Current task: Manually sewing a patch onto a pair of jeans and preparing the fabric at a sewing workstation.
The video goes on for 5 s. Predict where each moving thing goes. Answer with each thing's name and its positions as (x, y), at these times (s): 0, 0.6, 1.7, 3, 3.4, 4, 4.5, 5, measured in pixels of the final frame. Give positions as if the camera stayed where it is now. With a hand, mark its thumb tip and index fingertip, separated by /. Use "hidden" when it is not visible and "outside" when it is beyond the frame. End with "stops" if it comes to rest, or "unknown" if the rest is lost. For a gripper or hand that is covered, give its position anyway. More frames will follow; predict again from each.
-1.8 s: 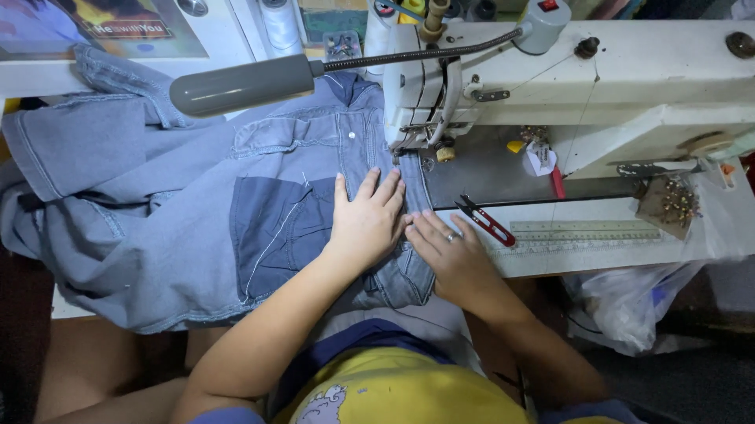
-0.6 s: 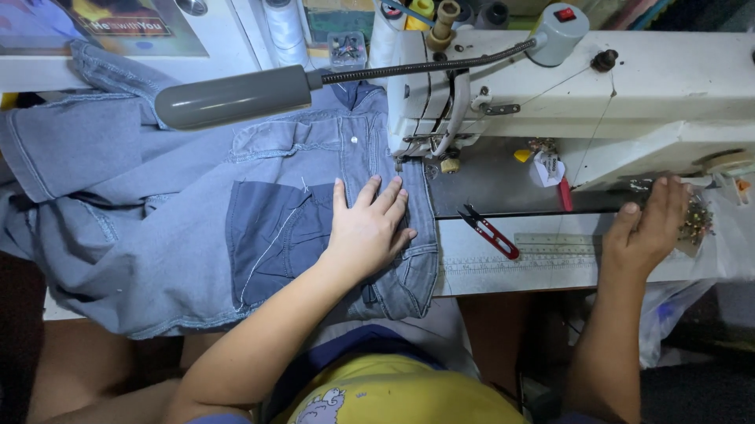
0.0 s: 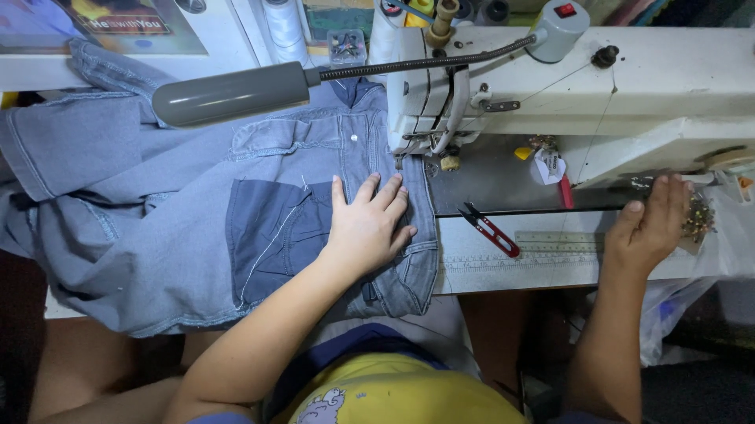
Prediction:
left hand: (412, 230)/(404, 191) (412, 228)/(403, 193) (414, 231)/(404, 192) (398, 222)/(398, 185) (394, 225)/(394, 188) (388, 211)/(395, 189) (389, 208)/(395, 185) (387, 200)/(393, 180)
right hand: (639, 204)/(662, 178) (644, 199)/(633, 191) (640, 204)/(663, 178) (430, 232)/(413, 198) (420, 220)/(397, 194) (407, 234)/(407, 206) (407, 233)/(407, 206) (403, 229)/(405, 200)

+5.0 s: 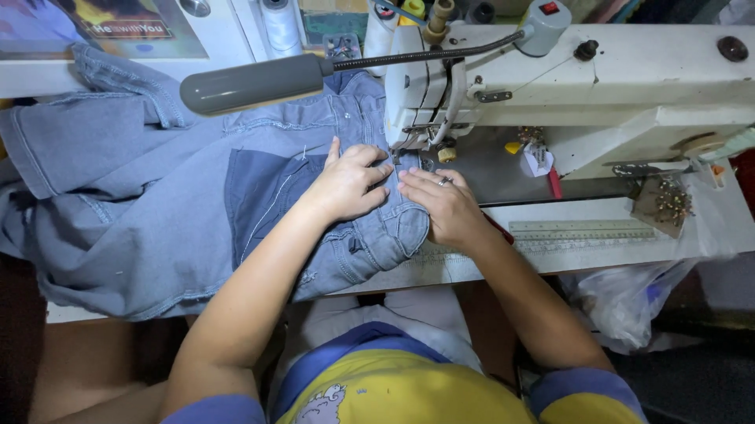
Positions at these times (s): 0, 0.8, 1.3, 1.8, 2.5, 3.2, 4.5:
left hand: (384, 194)/(389, 174) (383, 190)/(389, 173) (381, 184)/(387, 164) (379, 176)/(385, 161) (383, 196)/(389, 172) (383, 184)/(388, 170) (384, 177)/(388, 174)
right hand: (401, 220)/(402, 193) (404, 214)/(401, 190) (407, 205)/(401, 186) (419, 206)/(400, 191) (409, 205)/(397, 192) (407, 194)/(398, 182) (410, 183)/(402, 175)

